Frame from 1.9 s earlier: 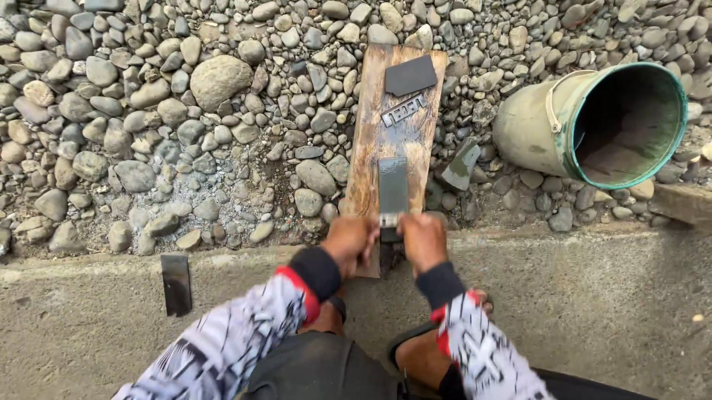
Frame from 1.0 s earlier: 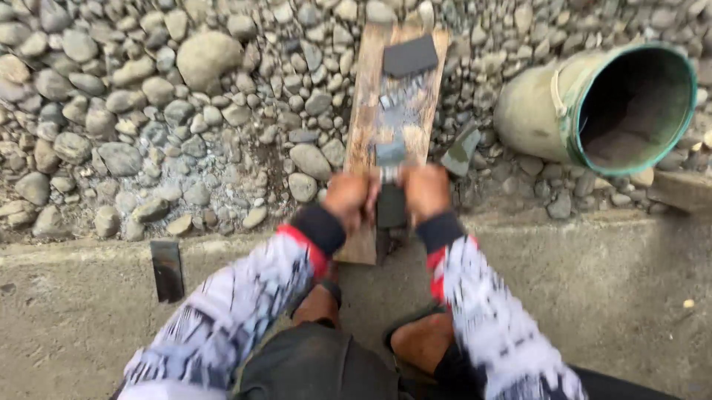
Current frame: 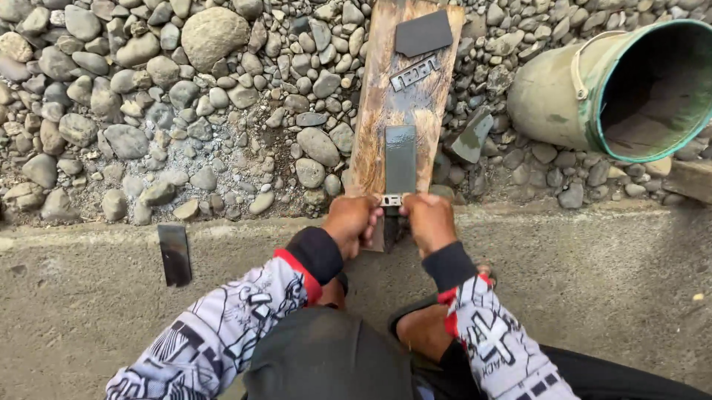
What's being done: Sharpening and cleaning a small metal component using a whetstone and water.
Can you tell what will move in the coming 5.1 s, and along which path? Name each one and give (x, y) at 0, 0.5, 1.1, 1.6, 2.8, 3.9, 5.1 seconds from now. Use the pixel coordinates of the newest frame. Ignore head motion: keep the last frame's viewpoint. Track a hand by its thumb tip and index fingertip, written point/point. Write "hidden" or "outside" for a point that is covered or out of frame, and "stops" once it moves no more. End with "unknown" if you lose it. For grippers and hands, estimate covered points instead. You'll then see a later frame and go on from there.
small slotted metal blade: (392, 200) (393, 165) (394, 188) (395, 184) (398, 146) (399, 144) (389, 200)
left hand: (375, 189)/(376, 201) (376, 165)/(377, 177) (378, 187)/(377, 201) (379, 179)/(382, 192) (383, 152)/(385, 170) (385, 142)/(385, 157) (375, 197)/(369, 206)
right hand: (411, 192)/(408, 199) (410, 192)/(409, 192) (412, 193)/(407, 197) (414, 180)/(408, 193) (412, 152)/(410, 162) (418, 141)/(415, 151) (407, 200)/(404, 213)

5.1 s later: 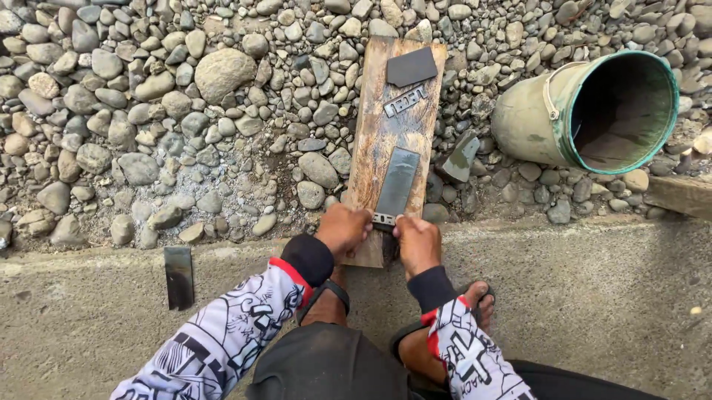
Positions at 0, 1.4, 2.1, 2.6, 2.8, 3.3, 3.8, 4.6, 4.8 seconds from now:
small slotted metal blade: (384, 219) (396, 186) (399, 169) (387, 207) (395, 177) (391, 187) (382, 214) (389, 199) (386, 197)
left hand: (370, 216)/(365, 226) (383, 186)/(378, 186) (385, 171)/(381, 170) (373, 209)/(370, 202) (381, 180)/(374, 182) (377, 185)/(373, 186) (372, 205)/(369, 204) (373, 197)/(368, 199) (371, 197)/(367, 199)
right hand: (400, 218)/(398, 230) (411, 185)/(410, 199) (412, 183)/(407, 195) (403, 206)/(400, 221) (408, 189)/(403, 196) (406, 190)/(404, 203) (399, 211)/(396, 226) (406, 200)/(403, 211) (404, 198)/(401, 213)

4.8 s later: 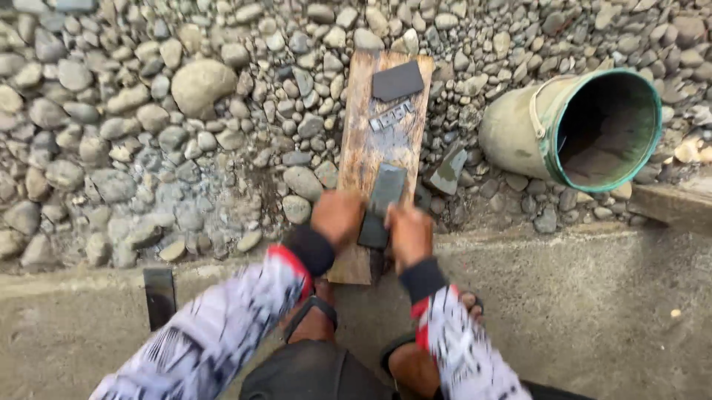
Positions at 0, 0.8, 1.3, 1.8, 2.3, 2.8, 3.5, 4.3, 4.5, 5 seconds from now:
small slotted metal blade: (376, 209) (372, 235) (384, 192) (381, 193) (368, 230) (383, 187) (383, 199) (389, 178) (370, 235) (387, 182)
left hand: (360, 209)/(356, 211) (355, 234)/(353, 232) (365, 192)/(360, 195) (363, 188)/(357, 194) (355, 218)/(347, 232) (365, 197)/(359, 199) (366, 198)/(364, 197) (372, 181)/(363, 186) (356, 216)/(355, 217) (368, 193)/(366, 192)
right hand: (394, 210)/(391, 225) (390, 221)/(388, 236) (398, 199)/(398, 210) (397, 198)/(396, 212) (389, 223)/(388, 237) (394, 197)/(393, 214) (396, 200)/(396, 212) (401, 188)/(398, 201) (386, 230)/(384, 245) (399, 196)/(396, 210)

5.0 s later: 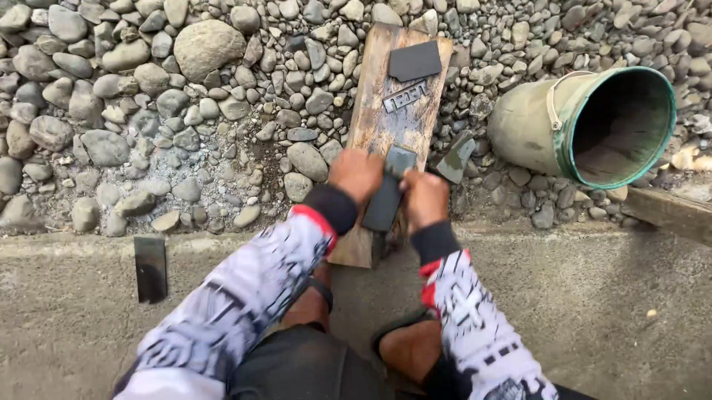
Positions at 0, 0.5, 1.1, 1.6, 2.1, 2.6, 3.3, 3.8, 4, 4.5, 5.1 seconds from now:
small slotted metal blade: (394, 171) (407, 145) (386, 239) (385, 242) (381, 211) (380, 204) (377, 210) (388, 174) (382, 205) (391, 171) (388, 182)
left hand: (375, 181)/(372, 180) (387, 137)/(382, 154) (349, 249)/(372, 227) (345, 246)/(373, 227) (369, 215)/(365, 228) (367, 207)/(365, 222) (363, 203)/(361, 219) (372, 178)/(371, 193) (367, 198)/(366, 213) (374, 175)/(375, 190) (371, 179)/(370, 193)
right hand: (406, 187)/(401, 201) (425, 151)/(420, 165) (397, 243)/(398, 219) (396, 249)/(397, 225) (400, 214)/(393, 219) (398, 199)/(396, 218) (396, 205)/(392, 219) (402, 185)/(398, 194) (401, 197)/(395, 209) (403, 183)/(403, 190) (403, 183)/(401, 195)

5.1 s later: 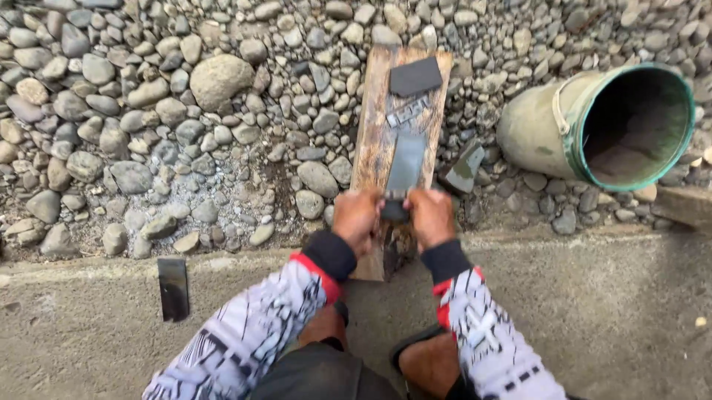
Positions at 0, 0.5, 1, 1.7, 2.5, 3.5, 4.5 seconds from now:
small slotted metal blade: (395, 194) (429, 171) (396, 206) (399, 193) (404, 185) (396, 220) (397, 224)
long gray rectangular whetstone: (404, 177) (412, 168) (408, 209) stops
left hand: (377, 192)/(377, 207) (408, 203)/(380, 200) (404, 250)/(370, 244) (384, 190)/(384, 204) (390, 180)/(390, 192) (379, 215)/(383, 228) (382, 216)/(384, 229)
right hand: (411, 194)/(409, 207) (451, 173)/(447, 188) (422, 206)/(418, 219) (415, 201)/(413, 215) (418, 192)/(414, 206) (413, 218)/(411, 223) (413, 223)/(412, 238)

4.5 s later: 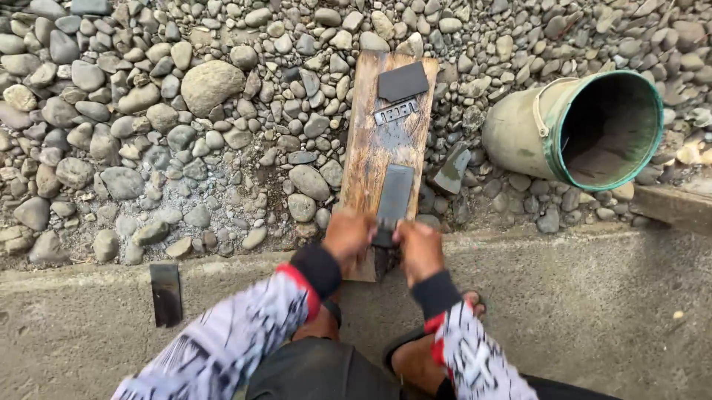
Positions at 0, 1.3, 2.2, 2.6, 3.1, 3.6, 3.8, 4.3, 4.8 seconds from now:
small slotted metal blade: (387, 224) (394, 186) (387, 213) (393, 196) (389, 199) (386, 222) (392, 191) (384, 222) (393, 194)
left hand: (373, 217)/(374, 230) (383, 178)/(382, 193) (376, 205)/(373, 219) (381, 191)/(377, 204) (376, 198)/(375, 205) (374, 209)/(376, 222) (382, 186)/(382, 200) (370, 212)/(368, 219) (380, 189)/(378, 202)
right hand: (402, 223)/(401, 238) (407, 185)/(406, 199) (403, 215)/(401, 224) (408, 198)/(404, 208) (403, 203)/(400, 216) (400, 215)/(401, 228) (405, 194)/(405, 204) (402, 209)/(398, 223) (405, 194)/(405, 206)

